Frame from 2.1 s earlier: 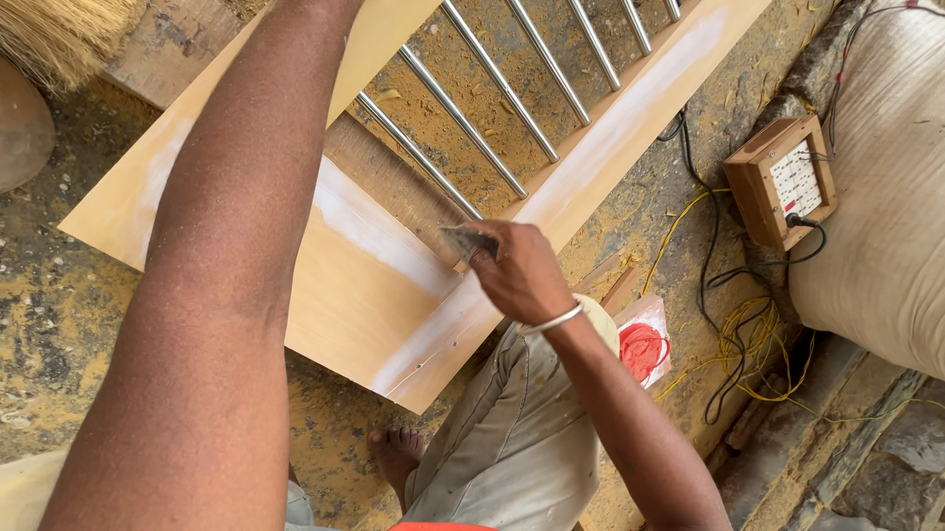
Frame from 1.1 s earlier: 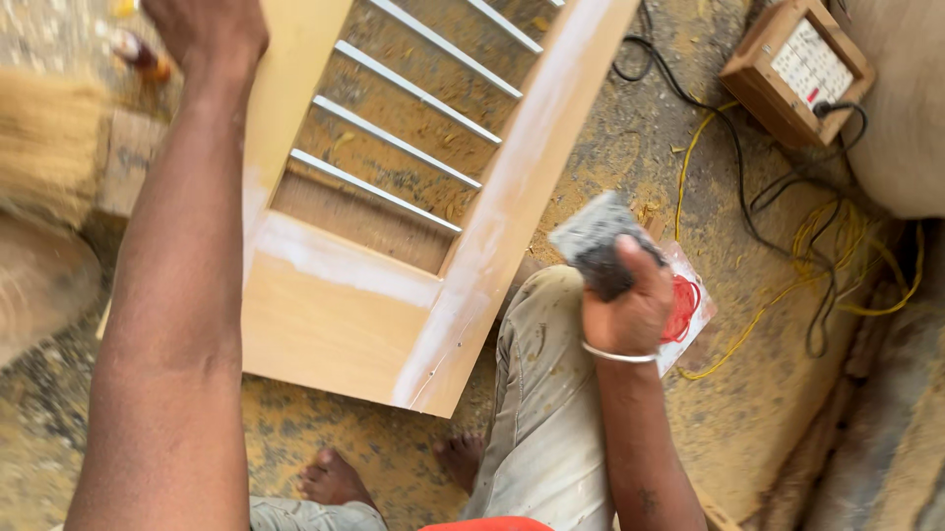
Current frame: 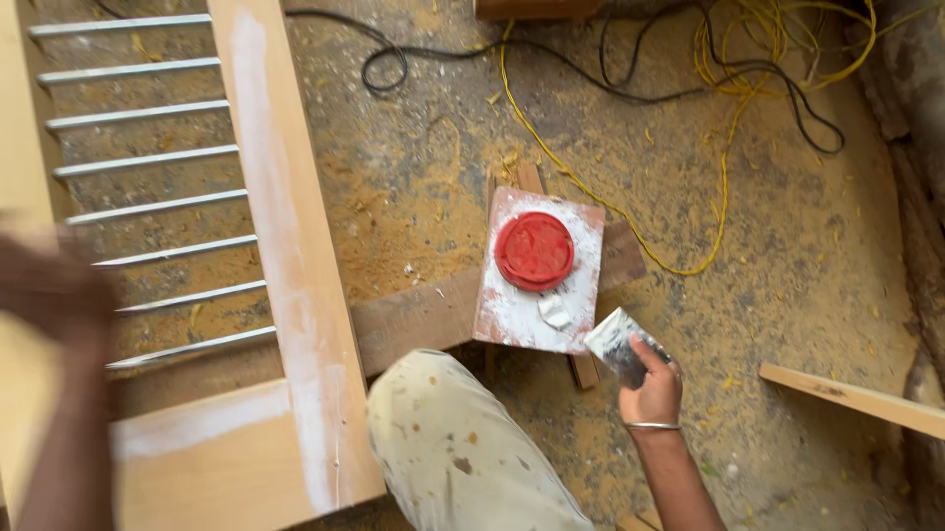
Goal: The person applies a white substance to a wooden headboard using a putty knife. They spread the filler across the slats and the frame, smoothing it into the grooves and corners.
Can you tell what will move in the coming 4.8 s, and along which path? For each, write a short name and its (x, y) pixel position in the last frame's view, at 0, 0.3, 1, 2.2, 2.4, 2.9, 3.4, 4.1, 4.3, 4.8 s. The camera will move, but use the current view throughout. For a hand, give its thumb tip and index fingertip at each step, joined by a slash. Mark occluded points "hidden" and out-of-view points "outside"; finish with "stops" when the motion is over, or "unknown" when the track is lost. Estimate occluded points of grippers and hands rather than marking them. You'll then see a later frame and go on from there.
metal putty knife: (626, 347) (673, 419) (868, 416) outside outside hidden outside outside outside outside
putty board with red lid: (540, 271) (540, 271) (692, 286) outside outside outside outside outside stops
left hand: (236, 252)/(223, 251) (505, 321)/(505, 320) (555, 286)/(572, 278) outside/(127, 17) outside outside outside outside outside outside
right hand: (636, 338)/(631, 330) (656, 365)/(637, 348) (911, 392)/(843, 369) outside outside unknown

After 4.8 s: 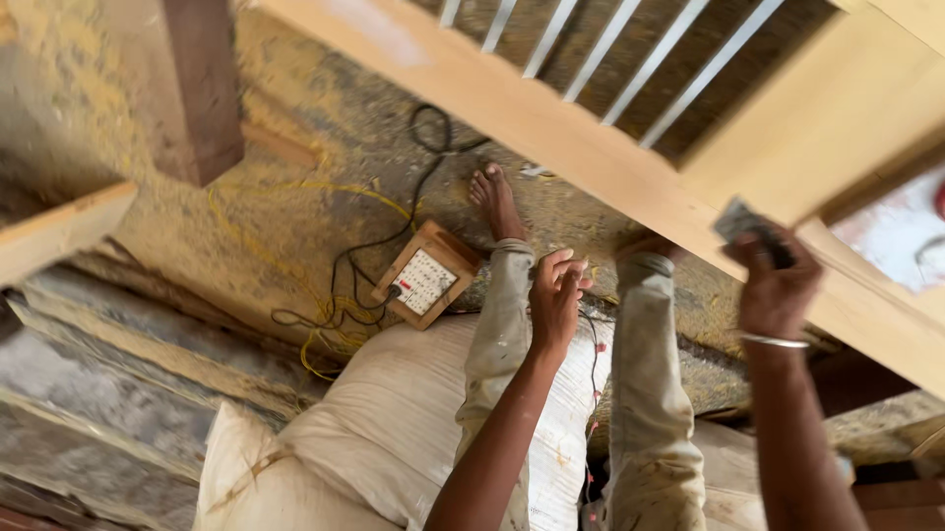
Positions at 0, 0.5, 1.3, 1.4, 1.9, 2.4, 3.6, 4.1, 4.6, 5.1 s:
metal putty knife: (750, 232) (510, 154) (562, 167) (561, 162) (506, 98) (447, 46) (398, 52) (439, 32) (435, 35) (425, 11)
left hand: (571, 270)/(568, 257) (447, 259)/(456, 257) (340, 152)/(356, 141) (343, 148)/(359, 139) (338, 144)/(356, 147) (337, 134)/(355, 138) (324, 120)/(344, 123) stops
right hand: (742, 238)/(745, 223) (512, 182)/(506, 144) (563, 167)/(571, 164) (563, 159)/(573, 154) (494, 99)/(507, 96) (436, 53)/(443, 47) (402, 47)/(407, 27) (447, 36)/(435, 27) (450, 22)/(443, 28) (445, 19)/(431, 21)

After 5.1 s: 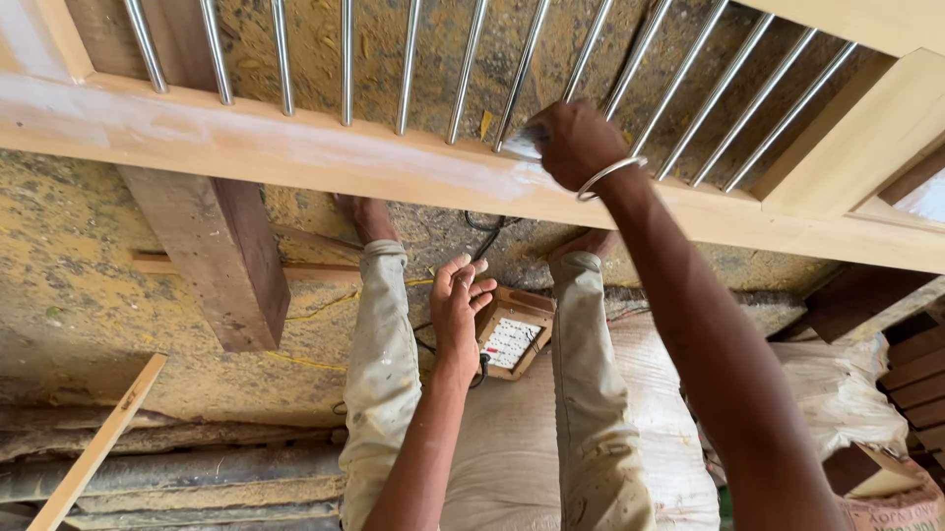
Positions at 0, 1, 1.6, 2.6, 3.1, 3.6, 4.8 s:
metal putty knife: (526, 140) (545, 130) (523, 141) (597, 136) (590, 199) (504, 178) (562, 210)
right hand: (555, 145)/(531, 145) (550, 130)/(536, 118) (557, 138)/(527, 134) (617, 141)/(591, 137) (593, 193)/(589, 194) (514, 183)/(516, 172) (572, 199)/(575, 185)

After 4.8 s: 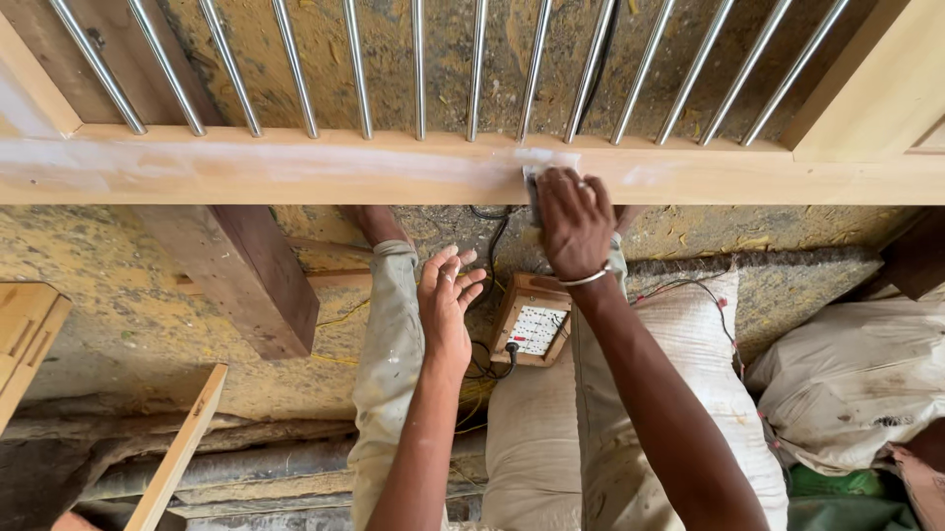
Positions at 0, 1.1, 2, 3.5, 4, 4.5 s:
metal putty knife: (536, 192) (609, 180) (659, 197) (729, 176) (674, 166) (398, 146)
left hand: (449, 260)/(455, 248) (458, 261)/(458, 251) (471, 262)/(468, 251) (483, 261)/(479, 252) (467, 258)/(466, 247) (430, 256)/(434, 251)
right hand: (546, 179)/(546, 164) (609, 179)/(613, 157) (671, 193)/(673, 172) (754, 183)/(746, 172) (674, 156)/(668, 163) (414, 162)/(416, 151)

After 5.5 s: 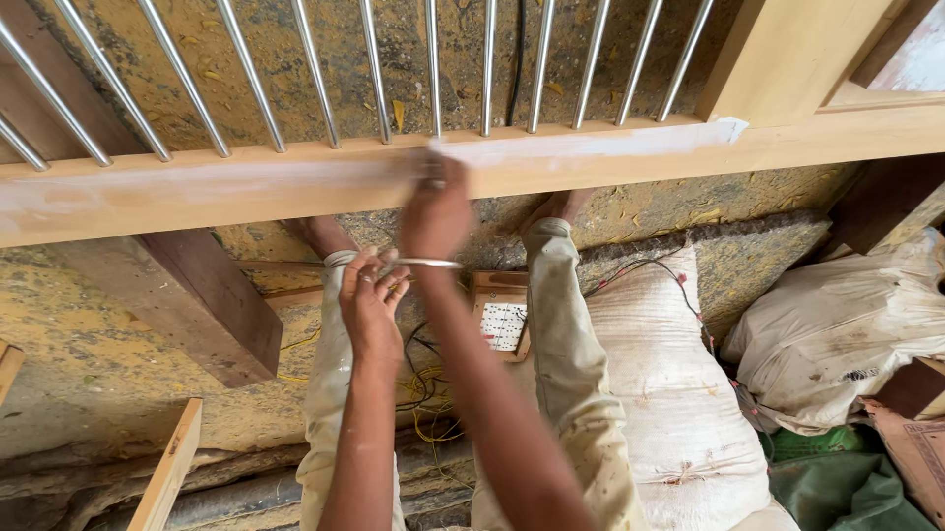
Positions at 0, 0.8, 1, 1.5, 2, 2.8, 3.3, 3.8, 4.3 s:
metal putty knife: (428, 165) (345, 133) (443, 141) (586, 137) (550, 133) (506, 138) (523, 115) (499, 139) (548, 118)
left hand: (371, 268)/(373, 254) (352, 264)/(357, 249) (356, 267)/(360, 253) (407, 266)/(409, 256) (407, 250)/(403, 233) (389, 237)/(389, 212) (390, 237)/(392, 214) (389, 237)/(390, 212) (402, 244)/(395, 220)
right hand: (436, 174)/(432, 158) (359, 143)/(357, 132) (441, 146)/(437, 145) (588, 148)/(584, 129) (552, 139)/(541, 131) (537, 139)/(522, 147) (529, 111)/(531, 124) (524, 131)/(518, 142) (563, 113)/(550, 113)

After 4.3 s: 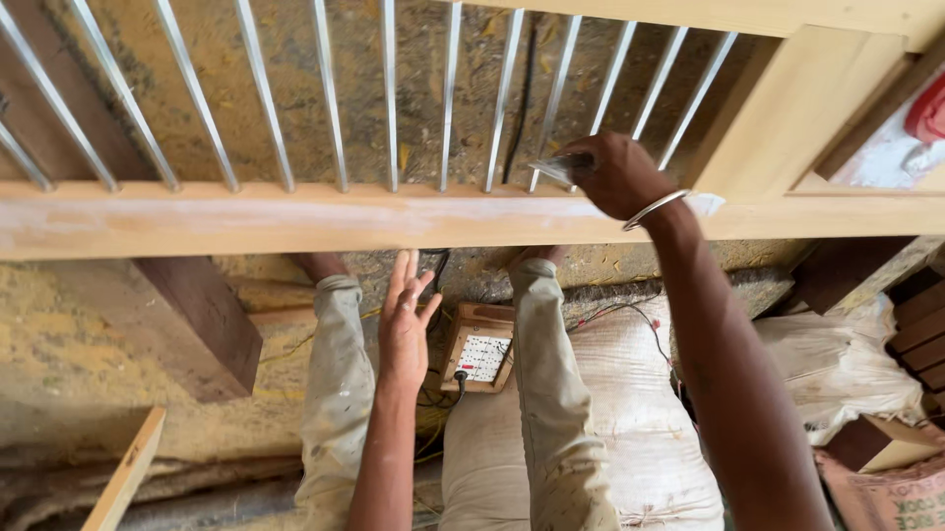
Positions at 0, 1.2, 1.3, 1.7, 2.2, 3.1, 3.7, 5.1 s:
metal putty knife: (560, 167) (538, 161) (530, 159) (608, 184) (490, 187) (718, 175) (689, 190) (886, 161)
left hand: (410, 279)/(402, 251) (418, 285)/(410, 260) (418, 286)/(411, 259) (423, 287)/(413, 261) (423, 293)/(413, 268) (637, 92)/(678, 44) (637, 87)/(617, 57) (599, 105)/(575, 48)
right hand: (575, 164)/(562, 161) (564, 149)/(539, 156) (570, 156)/(538, 156) (619, 183)/(607, 174) (493, 192)/(495, 175) (719, 184)/(717, 170) (698, 189)/(696, 169) (887, 155)/(886, 142)

